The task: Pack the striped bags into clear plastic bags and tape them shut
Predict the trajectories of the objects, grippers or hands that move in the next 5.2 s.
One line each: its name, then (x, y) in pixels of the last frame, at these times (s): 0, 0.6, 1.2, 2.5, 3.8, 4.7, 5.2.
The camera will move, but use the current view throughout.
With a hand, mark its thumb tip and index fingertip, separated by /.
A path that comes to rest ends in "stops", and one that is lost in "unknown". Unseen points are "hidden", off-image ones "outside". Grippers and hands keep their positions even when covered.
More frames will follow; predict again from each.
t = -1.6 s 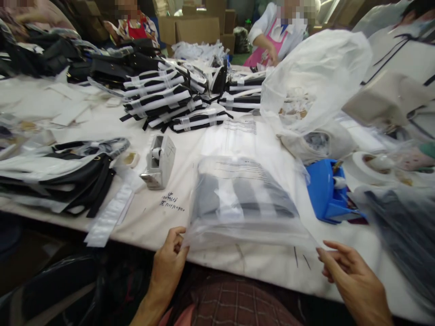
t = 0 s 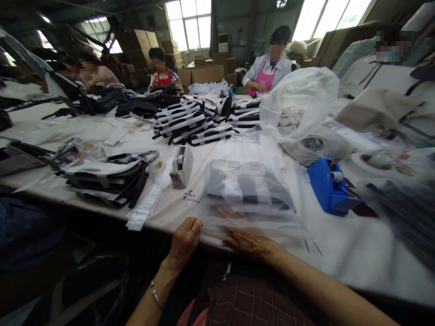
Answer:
left hand: (197, 225)/(200, 229) (211, 210)/(208, 204) (247, 240)/(251, 216) (257, 220)/(259, 220) (223, 209)/(224, 211) (200, 199)/(203, 199) (202, 191)/(204, 198)
right hand: (225, 240)/(229, 241) (276, 244)/(275, 234) (308, 240)/(316, 233) (274, 227)/(276, 224) (274, 218)/(270, 222) (306, 210)/(301, 207) (291, 195)/(290, 205)

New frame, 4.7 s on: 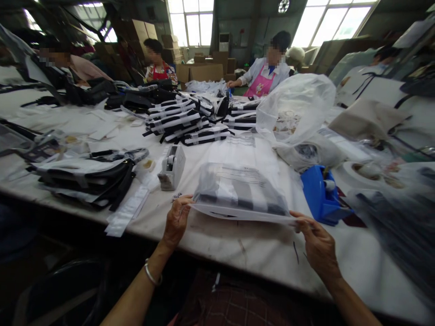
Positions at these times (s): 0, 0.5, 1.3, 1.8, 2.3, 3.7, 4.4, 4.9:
left hand: (188, 205)/(192, 205) (192, 195)/(194, 202) (218, 206)/(215, 206) (219, 206)/(217, 206) (209, 205)/(205, 205) (246, 234)/(248, 208) (246, 229)/(247, 207) (245, 228)/(247, 207)
right hand: (299, 220)/(293, 216) (284, 203)/(282, 213) (285, 204)/(282, 214) (269, 217)/(269, 206) (228, 234)/(225, 208) (319, 231)/(314, 225) (346, 194)/(341, 198) (351, 201)/(353, 199)

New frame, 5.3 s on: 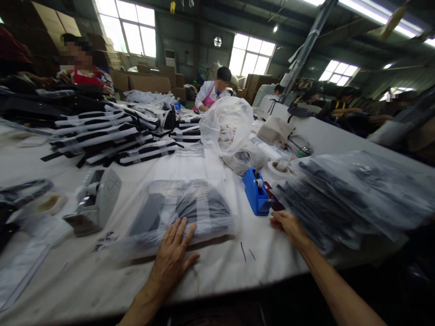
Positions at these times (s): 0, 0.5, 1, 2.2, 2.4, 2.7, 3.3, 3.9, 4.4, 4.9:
left hand: (197, 248)/(195, 224) (196, 247)/(196, 224) (195, 247)/(196, 224) (200, 257)/(195, 230) stops
right hand: (272, 209)/(274, 212) (268, 189)/(276, 186) (268, 189)/(277, 186) (150, 236)/(141, 239) (152, 232)/(146, 221) (177, 204)/(180, 204) (209, 222)/(204, 218) (217, 225)/(214, 226) (207, 222)/(204, 212) (188, 209)/(185, 193)

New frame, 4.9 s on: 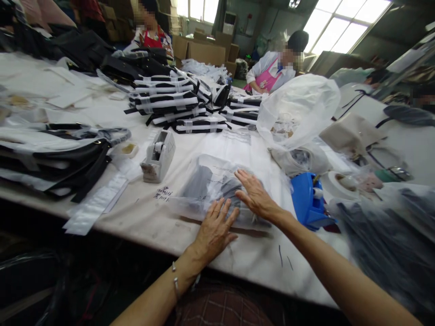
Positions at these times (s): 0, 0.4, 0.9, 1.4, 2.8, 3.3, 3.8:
black bag packed in clear plastic: (228, 192) (231, 193) (229, 193) (236, 198) hidden hidden hidden
left hand: (237, 237)/(240, 210) (220, 197)/(219, 182) (198, 179)/(195, 167) (201, 183)/(203, 192) unknown
right hand: (237, 192)/(235, 176) (229, 202)/(228, 184) (229, 201)/(228, 183) (212, 226)/(214, 196) unknown

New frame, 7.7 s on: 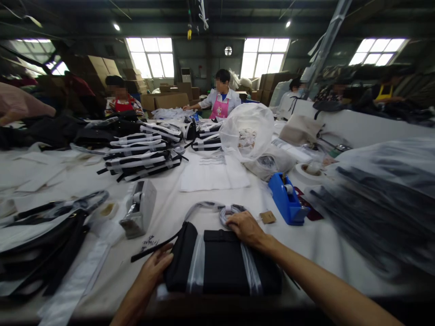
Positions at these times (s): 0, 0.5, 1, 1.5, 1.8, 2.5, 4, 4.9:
black handbag with wrapped straps: (223, 263) (223, 264) (224, 265) (228, 263) (230, 265) (229, 264) (234, 265) (225, 256)
small clear plastic sleeve: hidden hidden (262, 183) (208, 248) (207, 254) (212, 253) (204, 273) hidden
right hand: (230, 226)/(224, 226) (269, 204)/(274, 206) (260, 182)/(258, 185) (215, 255)/(214, 265) (213, 257)/(217, 267) (221, 250)/(224, 253) outside/(197, 299) (234, 188)/(237, 187)

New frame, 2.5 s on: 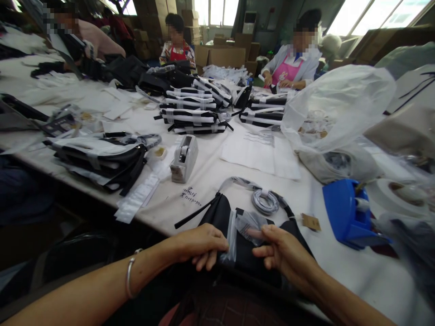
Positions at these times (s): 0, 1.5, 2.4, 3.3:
black handbag with wrapped straps: (253, 240) (254, 241) (245, 229) (245, 229)
small clear plastic sleeve: (248, 227) (238, 240) hidden hidden
left hand: (229, 249)/(226, 255) (226, 248)/(222, 249) (228, 173)/(233, 172) (247, 153)/(246, 157)
right hand: (257, 228)/(260, 233) (251, 294)/(231, 258) (281, 174)/(285, 175) (259, 160)/(258, 163)

